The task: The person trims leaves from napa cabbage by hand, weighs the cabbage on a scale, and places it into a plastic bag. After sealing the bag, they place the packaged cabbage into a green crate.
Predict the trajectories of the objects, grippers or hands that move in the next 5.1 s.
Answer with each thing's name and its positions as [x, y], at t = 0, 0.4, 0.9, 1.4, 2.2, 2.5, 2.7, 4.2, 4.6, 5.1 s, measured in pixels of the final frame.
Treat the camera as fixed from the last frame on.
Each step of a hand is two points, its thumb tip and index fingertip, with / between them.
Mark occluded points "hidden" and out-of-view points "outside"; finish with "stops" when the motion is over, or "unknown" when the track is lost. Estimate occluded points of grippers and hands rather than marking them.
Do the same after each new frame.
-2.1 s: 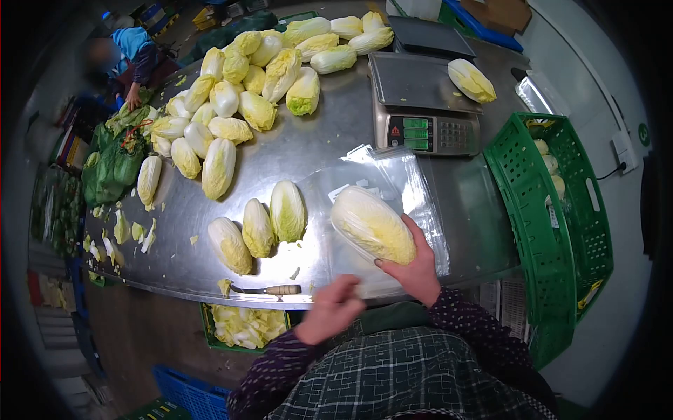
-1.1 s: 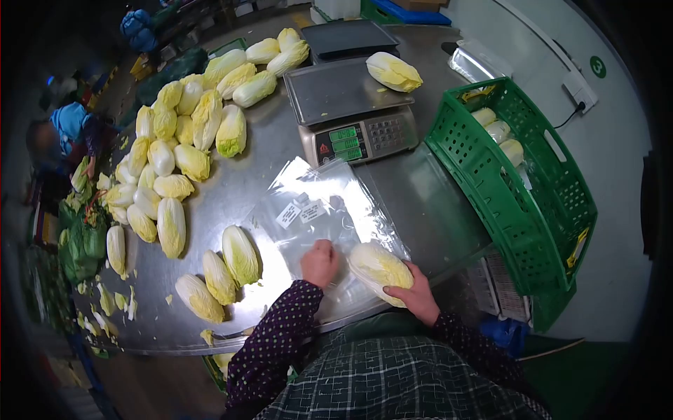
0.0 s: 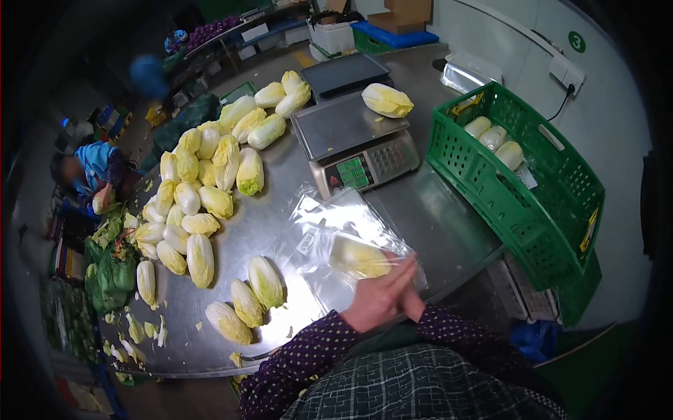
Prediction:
pale napa cabbage: [360, 257] [342, 251] [319, 278] [350, 273] [365, 291] [358, 292] [362, 308] stops
clear labelled plastic bag: [352, 247] [343, 252] [320, 281] [354, 287] [370, 315] [365, 318] [368, 336] [376, 328] [370, 317] [361, 309]
left hand: [388, 299]/[409, 267] [366, 298]/[390, 274] [368, 293]/[358, 281] [356, 336]/[349, 311] [368, 367]/[353, 348] [387, 380]/[383, 357] [373, 391]/[381, 374] [345, 392]/[350, 383] [352, 358]/[354, 347] [314, 336]/[330, 338]
right hand: [376, 278]/[381, 254] [358, 284]/[369, 249] [342, 314]/[346, 290] [355, 302]/[374, 268] [365, 316]/[390, 288] [360, 313]/[384, 287] [391, 349]/[394, 327] [511, 355]/[510, 348] [420, 316]/[414, 312] [396, 289]/[399, 285]

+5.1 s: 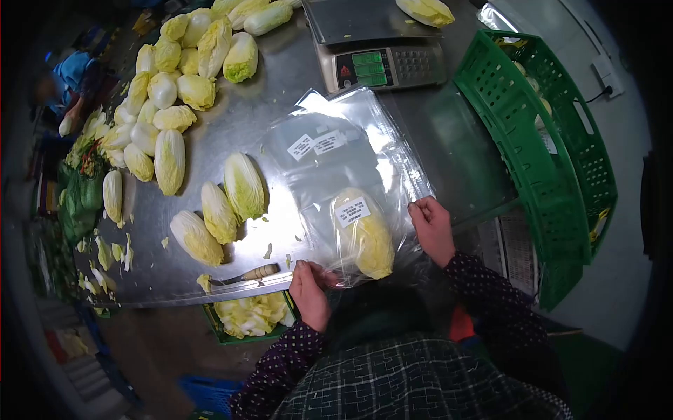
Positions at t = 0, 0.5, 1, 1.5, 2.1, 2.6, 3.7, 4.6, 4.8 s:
pale napa cabbage: [363, 233] [362, 238] [569, 98] [552, 135] [558, 135] stops
napa cabbage with ragged yellow tip: [425, 9] [425, 9] [425, 9] [425, 9] [412, 2] [440, 135] [395, 187] [387, 161] [386, 152]
clear labelled plastic bag: [363, 233] [358, 235] [562, 93] [550, 136] [559, 139] stops
clear labelled plastic bag: [342, 173] [342, 173] [342, 173] [342, 173] [342, 173] [347, 171] [347, 153] [397, 160] [391, 166]
left hand: [300, 263]/[319, 267] [341, 246]/[338, 213] [493, 124]/[494, 136] [450, 154]/[443, 158] [380, 213]/[373, 190] [363, 212]/[356, 195] [348, 214]/[372, 169] [410, 257]/[442, 218] [376, 242]/[364, 217]
right hand: [408, 214]/[412, 210] [379, 224]/[369, 199] [578, 113]/[566, 105] [556, 128]/[551, 135] [416, 19]/outside [461, 134]/[447, 129] [397, 199]/[407, 173] [382, 183]/[408, 151] [384, 175]/[411, 146]

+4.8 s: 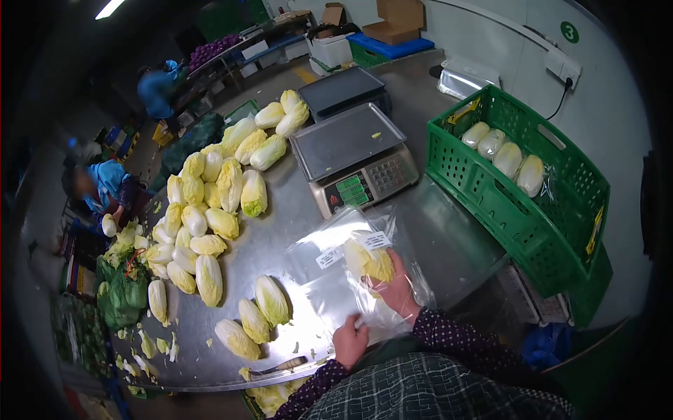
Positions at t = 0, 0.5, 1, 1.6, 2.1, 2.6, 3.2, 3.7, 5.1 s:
napa cabbage with ragged yellow tip: [368, 262] [345, 278] [358, 293] [377, 320] stops
clear labelled plastic bag: [376, 271] [355, 295] [367, 311] [388, 336] [394, 346] [387, 341] [384, 344] [382, 341] [373, 325]
left hand: [372, 330]/[360, 314] [369, 361]/[358, 340] [386, 365]/[384, 347] [371, 394]/[362, 380] [367, 404]/[374, 394] [365, 399]/[367, 396] [358, 405]/[370, 394] [367, 400]/[368, 397] [322, 348]/[347, 352]
right hand: [366, 282]/[387, 253] [345, 298]/[368, 263] [355, 316]/[380, 286] [427, 377]/[429, 365] [453, 360]/[456, 355] [387, 407]/[388, 399] [406, 405]/[405, 399] [379, 404]/[379, 396] [399, 303]/[403, 300]

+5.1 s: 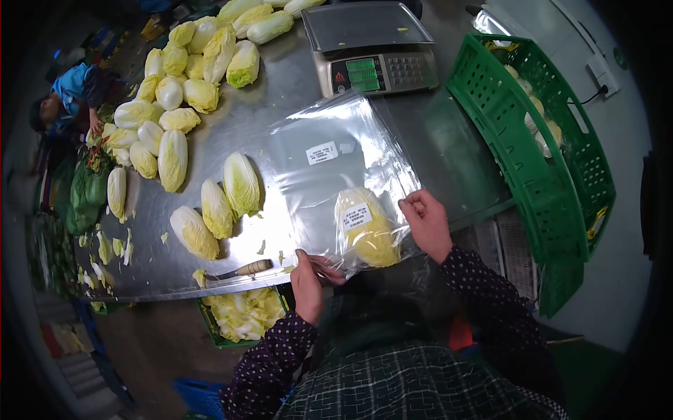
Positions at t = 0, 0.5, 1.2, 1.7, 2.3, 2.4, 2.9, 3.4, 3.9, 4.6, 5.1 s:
napa cabbage with ragged yellow tip: [367, 227] [363, 231] [607, 142] [565, 162] stops
long napa cabbage: [172, 160] [172, 160] [172, 160] [172, 160] [172, 153] [172, 152] [280, 74] [355, 18] [364, 19] [364, 19] [345, 27]
short plump napa cabbage: [169, 92] [169, 92] [169, 92] [169, 92] [169, 92] [169, 92] [169, 92] [168, 90] [275, 129] [408, 22] [410, 24]
clear labelled plastic bag: [365, 231] [361, 230] [604, 143] [566, 164] stops
left hand: [298, 250]/[327, 262] [332, 243]/[337, 208] [443, 172]/[441, 174] [382, 161]/[375, 157] [188, 171]/[155, 161] [188, 170]/[156, 160] [246, 106]/[224, 94] [179, 90]/[157, 98] [234, 136]/[253, 111] [352, 204]/[345, 176] [317, 135]/[311, 123]
right hand: [402, 209]/[408, 206] [384, 228]/[371, 200] [596, 144]/[614, 157] [575, 162]/[576, 159] [414, 139]/[406, 95] [366, 164]/[358, 122] [277, 70]/[276, 68] [350, 33]/[371, 3] [344, 97]/[312, 123] [404, 27]/[423, 5] [351, 25]/[344, 22]

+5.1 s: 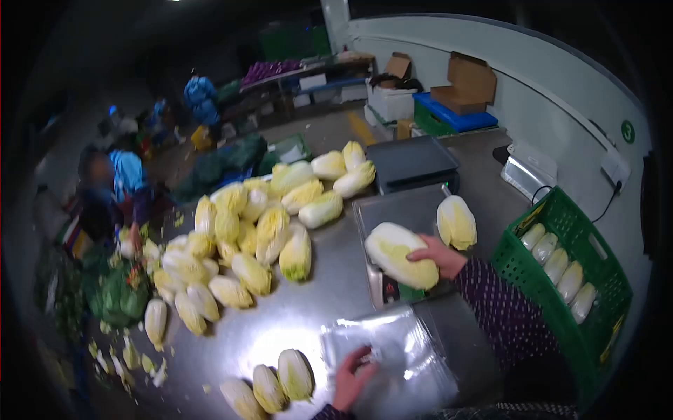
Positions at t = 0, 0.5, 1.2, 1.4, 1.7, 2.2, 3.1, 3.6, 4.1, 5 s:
long napa cabbage: [402, 256] [326, 397] [300, 413] [296, 415] [301, 417] outside outside outside outside outside
pale yellow cabbage leaf: hidden hidden hidden hidden [303, 410] outside hidden hidden hidden hidden
left hand: [373, 364]/[366, 346] [283, 408]/[296, 377] outside/[263, 393] outside/[259, 395] outside/[262, 398] outside/[318, 412] outside outside/[252, 416] outside/[275, 399] outside/[274, 405]
right hand: [408, 259]/[400, 245] [361, 403]/[353, 378] outside/[360, 410] outside/[365, 414] [360, 416]/[359, 410] [303, 416]/[295, 410] outside outside outside/[336, 419] outside

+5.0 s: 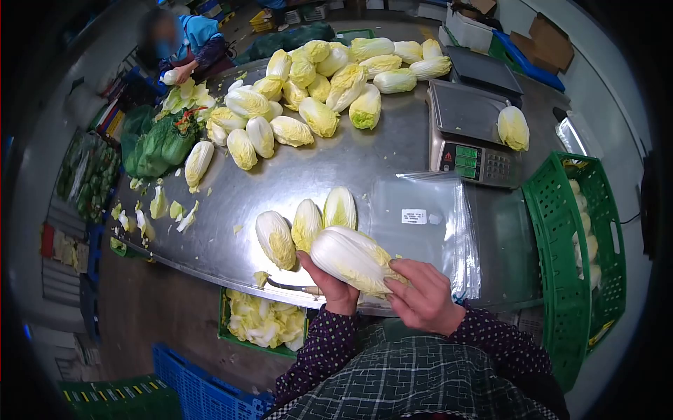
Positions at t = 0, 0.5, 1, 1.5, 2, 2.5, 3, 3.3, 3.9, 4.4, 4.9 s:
long napa cabbage: [355, 260] [367, 294] [358, 324] [325, 290] [490, 297] [451, 292] [455, 284] [460, 280] [453, 244] [459, 242] [425, 266]
clear labelled plastic bag: [419, 236] [419, 236] [419, 236] [419, 236] [419, 236] [419, 239] [428, 231] [437, 237] [448, 231] [451, 250] [420, 283]
pale yellow cabbage leaf: [363, 253] [383, 224] [252, 249] hidden hidden hidden hidden hidden hidden hidden hidden
left hand: [293, 254]/[326, 225] [329, 257]/[372, 254] [344, 278]/[369, 292] [279, 276]/[304, 257] [425, 272]/[427, 247] [414, 260]/[420, 250] [434, 268]/[455, 248] [438, 291]/[467, 273] [462, 299]/[493, 287] [430, 311]/[432, 283] [390, 340]/[390, 323]
right hand: [393, 298]/[394, 275] [414, 197]/[417, 193] [246, 228]/[251, 222] [348, 283]/[337, 244] [490, 315]/[489, 302] [455, 301]/[456, 294] [454, 299]/[467, 282] [465, 289]/[465, 281] [453, 263]/[464, 250] [469, 255]/[461, 248] [431, 277]/[434, 273]

